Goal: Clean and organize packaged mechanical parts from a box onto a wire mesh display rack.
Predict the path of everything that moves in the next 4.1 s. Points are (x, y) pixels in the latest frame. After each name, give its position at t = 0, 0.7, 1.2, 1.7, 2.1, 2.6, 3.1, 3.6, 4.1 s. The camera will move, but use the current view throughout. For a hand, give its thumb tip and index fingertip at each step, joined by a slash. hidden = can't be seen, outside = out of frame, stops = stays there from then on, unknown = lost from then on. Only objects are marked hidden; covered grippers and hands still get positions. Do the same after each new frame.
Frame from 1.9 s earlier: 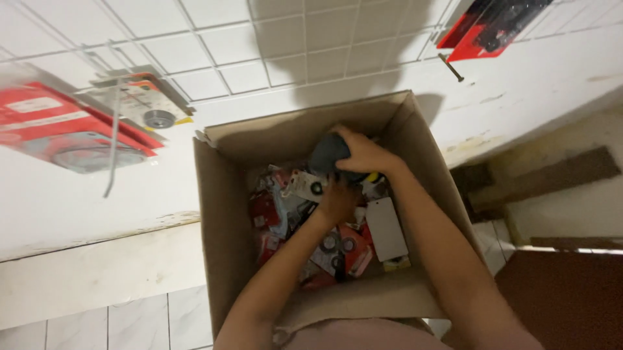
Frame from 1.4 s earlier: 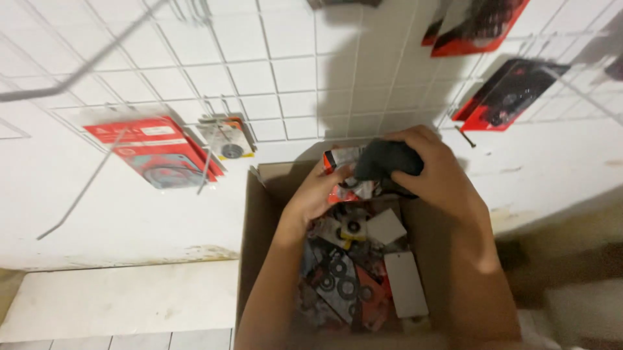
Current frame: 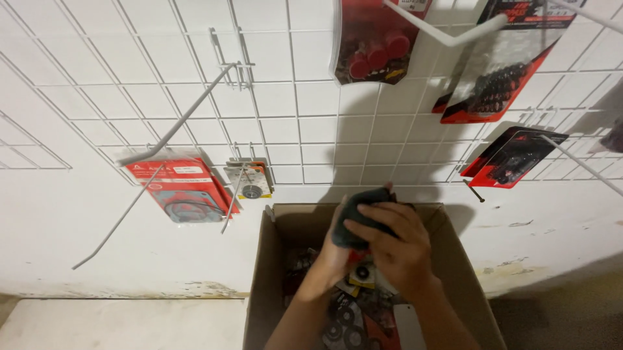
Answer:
dark gray cloth with yellow trim: (360, 216) (393, 205) (436, 209) (377, 223) (370, 217) (364, 221) (363, 226) (346, 265) (353, 231)
red and white blister pack with metal ring: (354, 248) (365, 229) (358, 227) (353, 226) (350, 226) (333, 210) (335, 213) stops
left hand: (342, 198)/(374, 208) (347, 191)/(377, 193) (331, 194)/(377, 184) (323, 195)/(370, 181) (316, 198)/(360, 184) (296, 192)/(343, 173) (300, 198)/(333, 167) (295, 202)/(330, 167) (310, 196)/(346, 170)
right hand: (369, 231)/(353, 218) (394, 225)/(381, 192) (422, 223)/(442, 187) (382, 254)/(374, 209) (382, 246)/(365, 212) (378, 245)/(365, 212) (377, 257)/(362, 228) (360, 282)/(344, 253) (376, 258)/(352, 229)

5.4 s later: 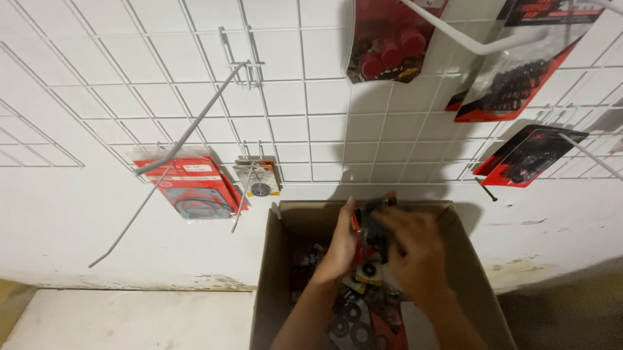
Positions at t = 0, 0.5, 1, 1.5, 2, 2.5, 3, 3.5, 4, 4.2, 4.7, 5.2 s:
dark gray cloth with yellow trim: (376, 225) (349, 248) (372, 228) (381, 231) (378, 237) (423, 216) (371, 224) (374, 228) (393, 219) (376, 229) (378, 234) (370, 258)
red and white blister pack with metal ring: (362, 229) (352, 211) (346, 213) (351, 214) (356, 215) (360, 220) (367, 221) (373, 219) (371, 230) (348, 215) stops
left hand: (348, 210)/(354, 202) (324, 189)/(363, 177) (316, 190)/(355, 172) (328, 195)/(365, 179) (335, 201)/(369, 181) (337, 197)/(374, 184) (353, 199)/(390, 189) (352, 201)/(393, 194) (355, 202)/(387, 194) (324, 193)/(361, 175) (322, 200)/(356, 176) (317, 214)/(340, 182)
right hand: (391, 246)/(374, 217) (364, 263)/(347, 245) (386, 250)/(371, 224) (390, 242)/(382, 217) (381, 248)/(373, 220) (415, 227)/(416, 202) (384, 247)/(374, 217) (390, 250)/(376, 220) (404, 241)/(390, 210) (390, 250)/(375, 223) (390, 255)/(377, 229) (373, 267)/(363, 247)

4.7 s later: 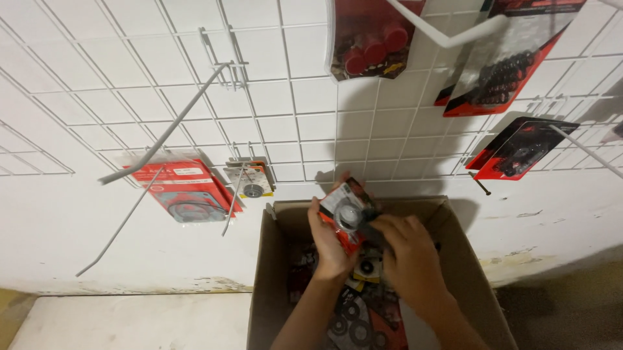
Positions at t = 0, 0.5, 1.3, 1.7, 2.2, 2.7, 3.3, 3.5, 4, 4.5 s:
dark gray cloth with yellow trim: (373, 229) (365, 254) (362, 259) (395, 219) (374, 223) (378, 222) (392, 265) (380, 256) (400, 252) (395, 225)
red and white blister pack with metal ring: (347, 214) (343, 214) (349, 215) (367, 228) (375, 248) (370, 246) (365, 222) (357, 219) (362, 220) (369, 229)
left hand: (316, 198)/(349, 173) (311, 211)/(334, 180) (320, 218)/(341, 187) (343, 206)/(373, 175) (360, 205)/(399, 196) (356, 204)/(395, 200) (342, 214)/(380, 181) (331, 206)/(369, 174) (333, 200)/(372, 190) (346, 202)/(388, 203)
right hand: (385, 250)/(372, 225) (369, 263)/(358, 243) (369, 270)/(353, 248) (396, 229)/(392, 207) (391, 241)/(373, 220) (394, 240)/(375, 219) (389, 259)/(377, 239) (385, 257)/(372, 236) (395, 248)/(386, 224) (411, 241)/(387, 210)

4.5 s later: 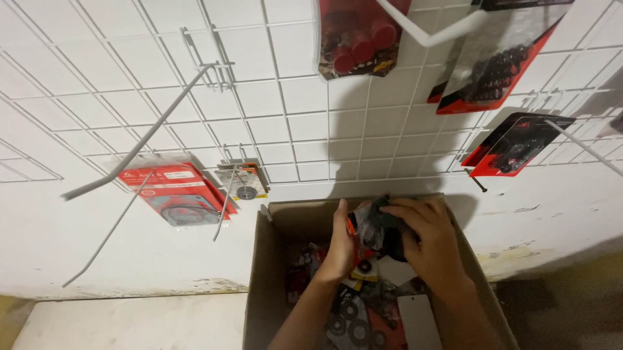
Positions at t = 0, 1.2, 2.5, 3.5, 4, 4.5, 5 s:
dark gray cloth with yellow trim: (391, 224) (397, 219) (385, 224) (356, 254) (357, 259) (368, 261) (385, 237)
red and white blister pack with metal ring: (366, 227) (364, 231) (369, 235) (338, 216) (346, 215) (345, 215) (372, 235)
left hand: (342, 201)/(384, 202) (338, 202)/(357, 208) (345, 203)/(361, 203) (302, 206)/(329, 190) (308, 211)/(340, 198) (311, 214)/(348, 193) (355, 212)/(389, 203)
right hand: (407, 239)/(384, 209) (409, 235)/(391, 208) (402, 243)/(383, 214) (377, 265)/(353, 242) (372, 271)/(350, 249) (376, 272)/(357, 249) (395, 246)/(382, 219)

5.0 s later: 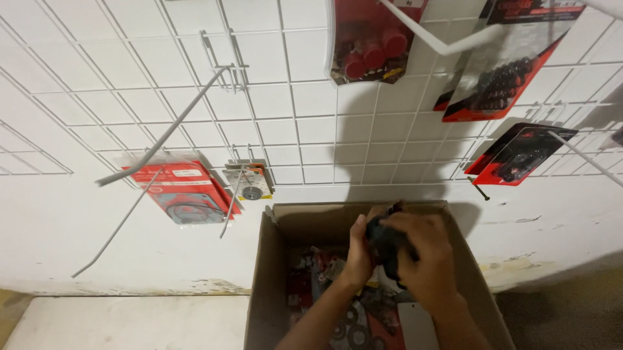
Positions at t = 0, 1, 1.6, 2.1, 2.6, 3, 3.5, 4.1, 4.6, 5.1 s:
dark gray cloth with yellow trim: (387, 241) (381, 233) (398, 241) (377, 249) (383, 240) (378, 237) (398, 241) (400, 236) (400, 237) (362, 245)
red and white blister pack with metal ring: (375, 238) (373, 249) (360, 231) (364, 226) (371, 239) (368, 246) (368, 226) (378, 221) (373, 230) (376, 226)
left hand: (359, 216)/(392, 208) (360, 208)/(395, 219) (334, 203)/(371, 213) (338, 205)/(361, 217) (355, 212)/(381, 223) (351, 207)/(381, 212) (345, 201)/(351, 189) (381, 226)/(371, 200) (361, 218)/(376, 204) (364, 225)/(375, 211)
right hand: (398, 250)/(385, 223) (398, 249)/(380, 226) (401, 249)/(387, 223) (381, 257)/(371, 233) (392, 245)/(381, 224) (393, 249)/(378, 223) (395, 213)/(400, 197) (415, 224)/(402, 206) (394, 243)/(398, 215) (374, 262)/(363, 238)

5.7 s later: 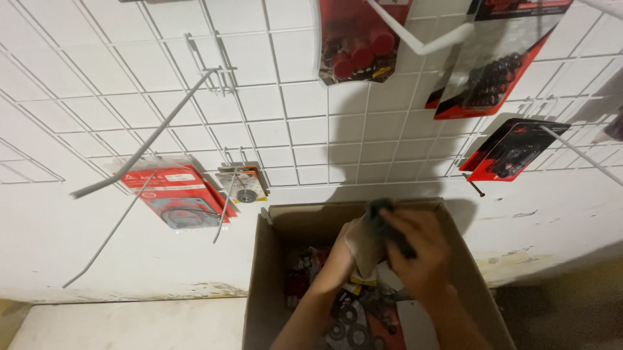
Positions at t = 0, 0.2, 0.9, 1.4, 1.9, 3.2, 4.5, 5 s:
dark gray cloth with yellow trim: (386, 227) (367, 245) (376, 236) (343, 259) (366, 244) (390, 247) (364, 264) (364, 255)
red and white blister pack with metal ring: (365, 241) (371, 228) (358, 233) (348, 225) (341, 222) (351, 232) (350, 223) hidden
left hand: (362, 225)/(374, 213) (363, 227)/(375, 216) (362, 227)/(374, 218) (357, 222)/(370, 216) (354, 219)/(369, 214) (352, 221)/(367, 220) (364, 223)/(381, 227) unknown
right hand: (387, 246)/(381, 217) (375, 261)/(368, 231) (378, 255)/(372, 225) (357, 278)/(343, 249) (369, 263)/(358, 237) (383, 250)/(383, 228) (367, 285)/(357, 258) (370, 275)/(356, 248)

